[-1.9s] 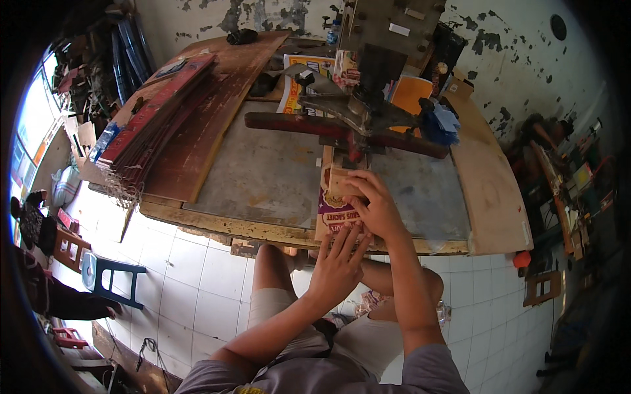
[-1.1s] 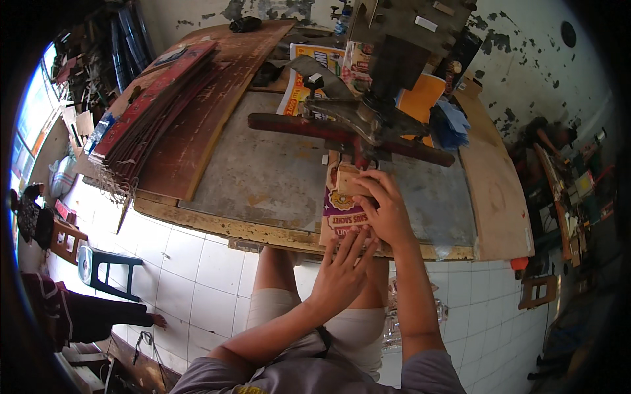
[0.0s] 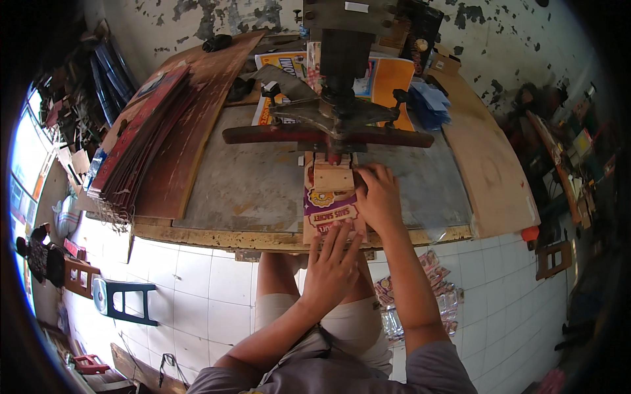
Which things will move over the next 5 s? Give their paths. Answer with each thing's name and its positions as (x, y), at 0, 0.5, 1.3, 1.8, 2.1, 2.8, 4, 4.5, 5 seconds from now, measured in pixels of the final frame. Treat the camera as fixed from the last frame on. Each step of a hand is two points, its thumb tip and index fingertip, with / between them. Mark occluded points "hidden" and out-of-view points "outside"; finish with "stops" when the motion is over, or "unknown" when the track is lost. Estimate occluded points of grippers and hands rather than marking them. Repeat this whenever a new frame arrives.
small wooden block: (333, 178) (333, 178) (333, 178) (333, 177) (333, 177) (332, 177) (485, 184) stops
left hand: (352, 265)/(359, 233) (352, 265)/(360, 233) (353, 265)/(360, 232) (356, 265)/(362, 231) (357, 265)/(363, 232) (355, 266)/(360, 232) (232, 245)/(209, 234) (234, 242)/(210, 234) unknown
right hand: (361, 187)/(359, 171) (360, 187)/(359, 170) (362, 181)/(360, 168) (344, 192)/(344, 175) (344, 192)/(344, 175) (343, 191)/(343, 175) (486, 192)/(492, 184) stops

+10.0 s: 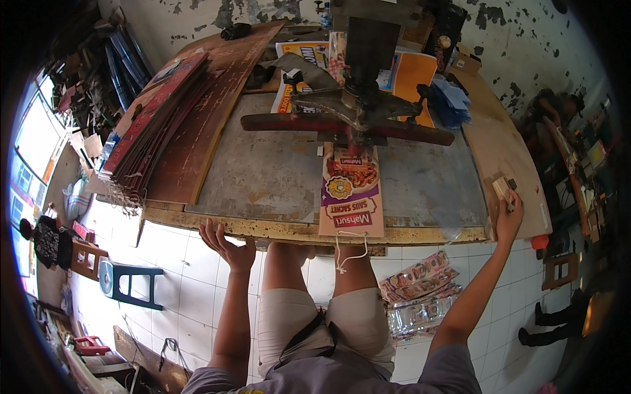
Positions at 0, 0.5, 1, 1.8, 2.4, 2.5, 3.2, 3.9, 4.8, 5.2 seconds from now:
beige Mahsuri sachet hanger strip: (351, 180) (351, 180) (351, 180) (351, 180) (351, 176) (351, 175) (388, 192) (436, 348) (332, 181) (334, 181)
left hand: (245, 228)/(219, 223) (246, 229)/(220, 223) (245, 229)/(219, 223) (244, 232)/(221, 219) (244, 233)/(224, 219) (245, 233)/(225, 218) (245, 235)/(226, 217) (262, 271)/(297, 256) (195, 187)/(204, 177) (198, 188)/(205, 180)
right hand: (503, 197)/(511, 191) (503, 197)/(510, 191) (503, 197)/(510, 191) (393, 221)/(406, 190) (335, 239)/(347, 188) (336, 238)/(347, 188) (426, 290)/(412, 260) (551, 338)/(566, 318) (464, 201)/(479, 178) (463, 201)/(476, 181)

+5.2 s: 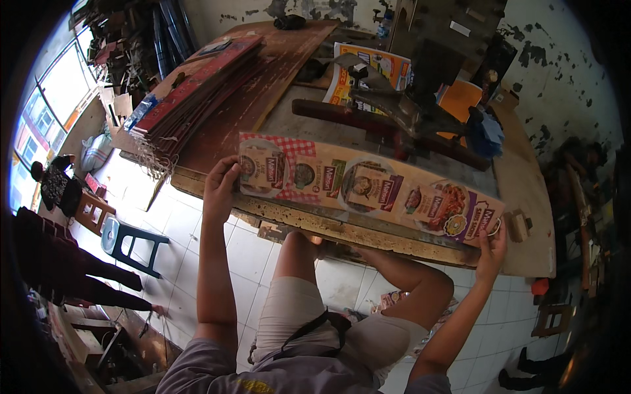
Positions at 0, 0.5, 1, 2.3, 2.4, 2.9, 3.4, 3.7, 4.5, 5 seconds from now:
beige Mahsuri sachet hanger strip: (371, 186) (370, 187) (371, 187) (371, 188) (369, 189) (372, 187) (374, 188) (373, 189) (536, 331) (476, 344)
left hand: (235, 165)/(243, 158) (236, 171)/(243, 157) (235, 171)/(242, 158) (232, 173)/(238, 169) (233, 172)/(238, 168) (237, 171)/(243, 169) (241, 174)/(247, 170) (241, 176)/(249, 169) (238, 174)/(249, 169) (238, 169)/(243, 177)
right hand: (483, 230)/(497, 213) (483, 230)/(496, 214) (483, 230)/(494, 213) (484, 233)/(493, 215) (484, 233)/(493, 215) (509, 240)/(523, 233) (432, 191)/(437, 167) (422, 186)/(425, 172) (521, 358)/(519, 356) (473, 354)/(466, 347)

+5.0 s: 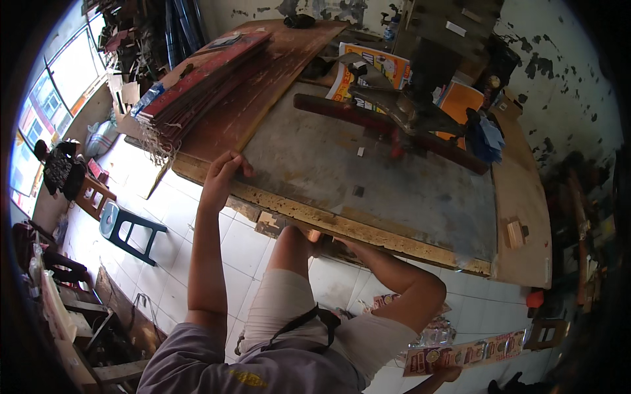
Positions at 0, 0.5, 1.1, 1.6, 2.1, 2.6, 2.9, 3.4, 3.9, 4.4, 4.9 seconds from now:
red hanger strip with white back: (203, 72) (203, 72) (203, 72) (209, 69) (182, 72) (157, 88) (202, 145) (262, 238) (240, 257) (379, 178) (378, 192)
left hand: (239, 157)/(244, 166) (250, 152)/(255, 162) (154, 122)/(145, 112) (161, 117)/(156, 110) (131, 89)/(131, 88) (73, 166)/(73, 157) (73, 231)/(83, 216) (103, 230)/(115, 224) (96, 222)/(110, 190) (322, 245)/(335, 226) (322, 244)/(335, 239)
right hand: (464, 363)/(457, 356) (425, 341)/(419, 343) (456, 318)/(460, 316) (438, 288)/(452, 277) (413, 270)/(436, 255) (403, 270)/(430, 255) (353, 268)/(381, 241) (352, 270)/(345, 250) (376, 315)/(371, 299) (367, 307)/(363, 294) (359, 309)/(354, 296)

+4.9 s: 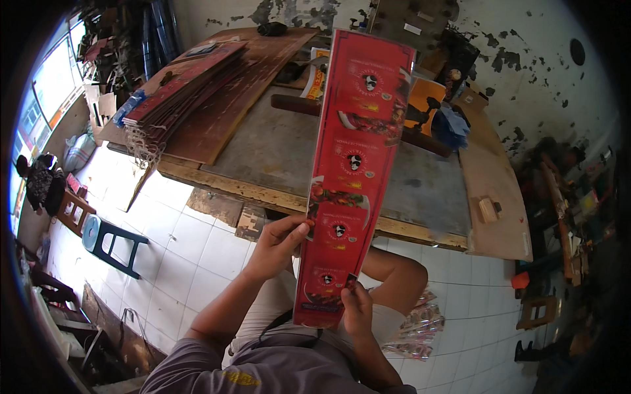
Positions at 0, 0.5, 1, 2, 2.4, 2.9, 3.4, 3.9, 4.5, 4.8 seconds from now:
red hanger strip with white back: (350, 181) (357, 196) (355, 199) (353, 200) (352, 202) (355, 204) (412, 237) (381, 267) (352, 248) (347, 249)
left hand: (304, 226)/(315, 222) (309, 234)/(317, 233) (304, 239)/(311, 238) (299, 247)/(310, 246) (294, 250)/(306, 252) (297, 253)/(310, 248) (334, 264)/(346, 253) (316, 220)/(317, 218) (339, 200)/(345, 167) (337, 201)/(343, 169)
right hand: (345, 289)/(338, 279) (349, 288)/(345, 277) (357, 284)/(348, 275) (351, 290)/(339, 281) (350, 291)/(338, 283) (349, 291)/(339, 281) (406, 286)/(410, 272) (393, 290)/(408, 267) (365, 268)/(378, 243) (373, 256)/(385, 235)

